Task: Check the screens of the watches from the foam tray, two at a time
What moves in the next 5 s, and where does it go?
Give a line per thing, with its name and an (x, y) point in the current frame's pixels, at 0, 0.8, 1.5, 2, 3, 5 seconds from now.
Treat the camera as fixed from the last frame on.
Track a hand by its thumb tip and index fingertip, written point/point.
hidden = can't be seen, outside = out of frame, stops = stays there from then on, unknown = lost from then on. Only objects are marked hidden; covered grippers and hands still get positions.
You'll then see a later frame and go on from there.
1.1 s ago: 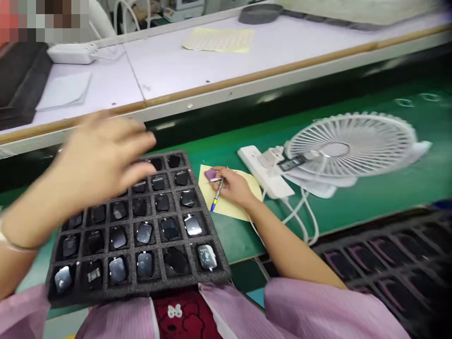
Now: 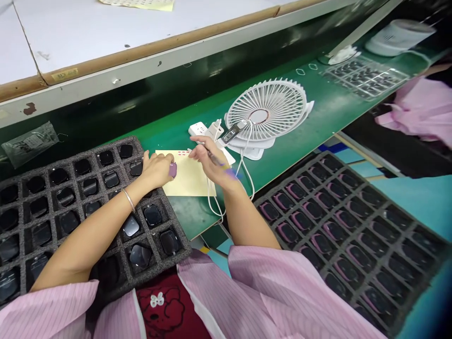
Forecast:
black foam tray of watches: (81, 226) (81, 226) (81, 226) (81, 226) (81, 226) (76, 239)
pen with blue cap: (219, 164) (183, 172) (233, 175) (207, 186) (186, 192) (174, 173)
purple charging dock with white cable: (172, 169) (176, 148) (167, 158) (170, 161) (167, 153) (189, 172)
left hand: (171, 178)/(172, 165) (179, 151)/(182, 148) (177, 167)/(177, 149) (179, 170)/(173, 152) (165, 137)/(169, 156) (33, 313)/(66, 307)
right hand: (189, 145)/(185, 146) (178, 162)/(185, 162) (193, 160)/(191, 155) (188, 167)/(186, 163) (182, 177)/(183, 179) (125, 152)/(140, 157)

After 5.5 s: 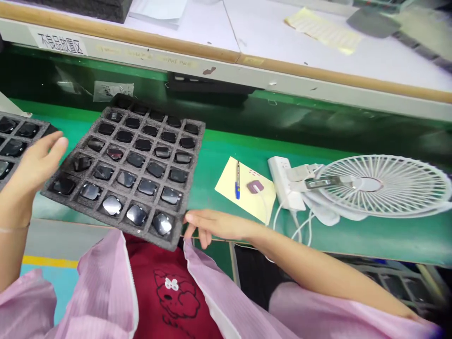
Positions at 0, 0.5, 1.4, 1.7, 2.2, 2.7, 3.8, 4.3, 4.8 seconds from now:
black foam tray of watches: (131, 165) (134, 160) (160, 191) stops
black smartwatch body: (64, 186) (64, 186) (64, 186) (107, 136) (105, 123) (165, 143) (151, 139) (148, 141) (148, 148)
black smartwatch body: (82, 164) (82, 164) (82, 164) (82, 164) (127, 132) (180, 132) (175, 141) (174, 141) (172, 145)
right hand: (184, 207)/(192, 227) (192, 118)/(194, 132) (156, 129)/(156, 136) (182, 115)/(181, 119) (123, 135)/(129, 133) (178, 133)/(174, 132) (179, 145)/(167, 136) (180, 142)/(165, 134) (177, 148)/(164, 140)

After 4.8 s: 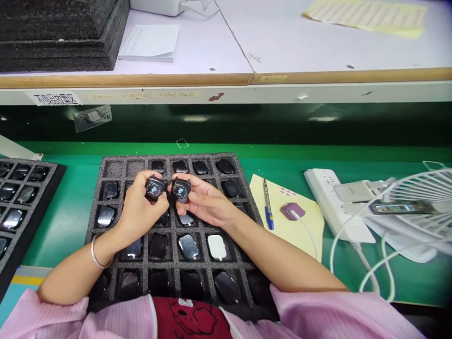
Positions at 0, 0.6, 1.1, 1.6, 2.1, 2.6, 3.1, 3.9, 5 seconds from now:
black smartwatch body: (181, 189) (185, 196) (186, 190) (187, 194) (191, 199) (196, 198) (194, 197) (189, 186) (183, 188)
right hand: (187, 195)/(171, 177) (192, 202)/(176, 182) (194, 197)/(176, 177) (196, 199)/(176, 177) (203, 204)/(181, 180) (208, 203)/(179, 178) (203, 201)/(178, 177) (195, 189)/(184, 168) (180, 192)/(176, 176)

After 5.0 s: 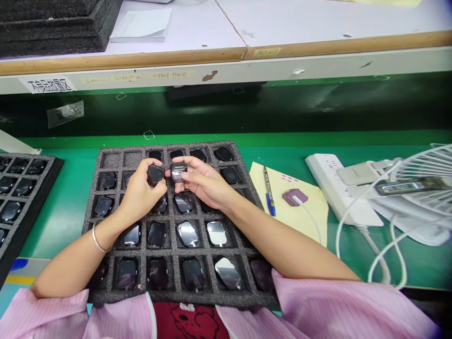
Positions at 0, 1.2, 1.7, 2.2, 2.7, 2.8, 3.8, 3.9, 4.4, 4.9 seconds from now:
left hand: (161, 182)/(161, 165) (157, 179)/(155, 166) (158, 179)/(155, 166) (158, 178)/(155, 166) (158, 178)/(155, 165) (159, 178)/(155, 165) (159, 179)/(156, 165) (159, 179)/(156, 165) (169, 176)/(158, 162) (160, 157)/(162, 157)

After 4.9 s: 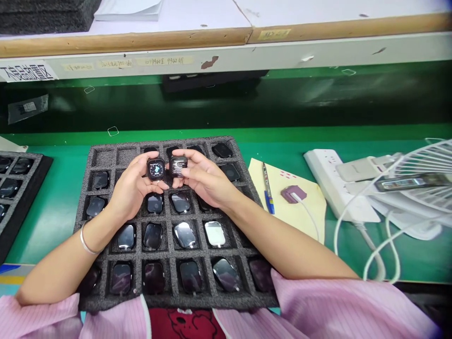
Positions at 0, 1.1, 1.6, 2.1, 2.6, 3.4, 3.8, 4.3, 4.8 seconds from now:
left hand: (154, 156)/(157, 155) (162, 178)/(157, 161) (165, 177)/(158, 162) (163, 181)/(157, 152) (164, 175)/(154, 155) (158, 177)/(155, 157) (159, 178)/(155, 158) stops
right hand: (177, 173)/(173, 154) (173, 178)/(171, 160) (174, 180)/(172, 161) (177, 179)/(174, 154) (177, 181)/(174, 159) stops

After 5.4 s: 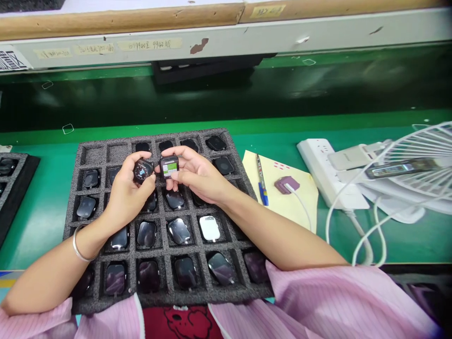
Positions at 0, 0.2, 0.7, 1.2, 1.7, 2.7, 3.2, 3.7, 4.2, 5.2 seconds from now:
black smartwatch body: (143, 170) (140, 170) (142, 170) (143, 168) (149, 167) (149, 168) (151, 167) (153, 170) stops
left hand: (153, 176)/(148, 156) (152, 176)/(147, 155) (151, 176)/(147, 156) (163, 174)/(147, 153) (153, 174)/(147, 153) (154, 179)/(148, 154) (156, 179)/(151, 155) (153, 170)/(152, 157) stops
right hand: (166, 178)/(163, 155) (167, 179)/(163, 155) (166, 179)/(162, 156) (170, 173)/(165, 151) (170, 173)/(167, 151) (170, 174)/(167, 151) (165, 175)/(166, 152) (167, 169)/(168, 154) (167, 172)/(168, 154) (167, 173)/(167, 156)

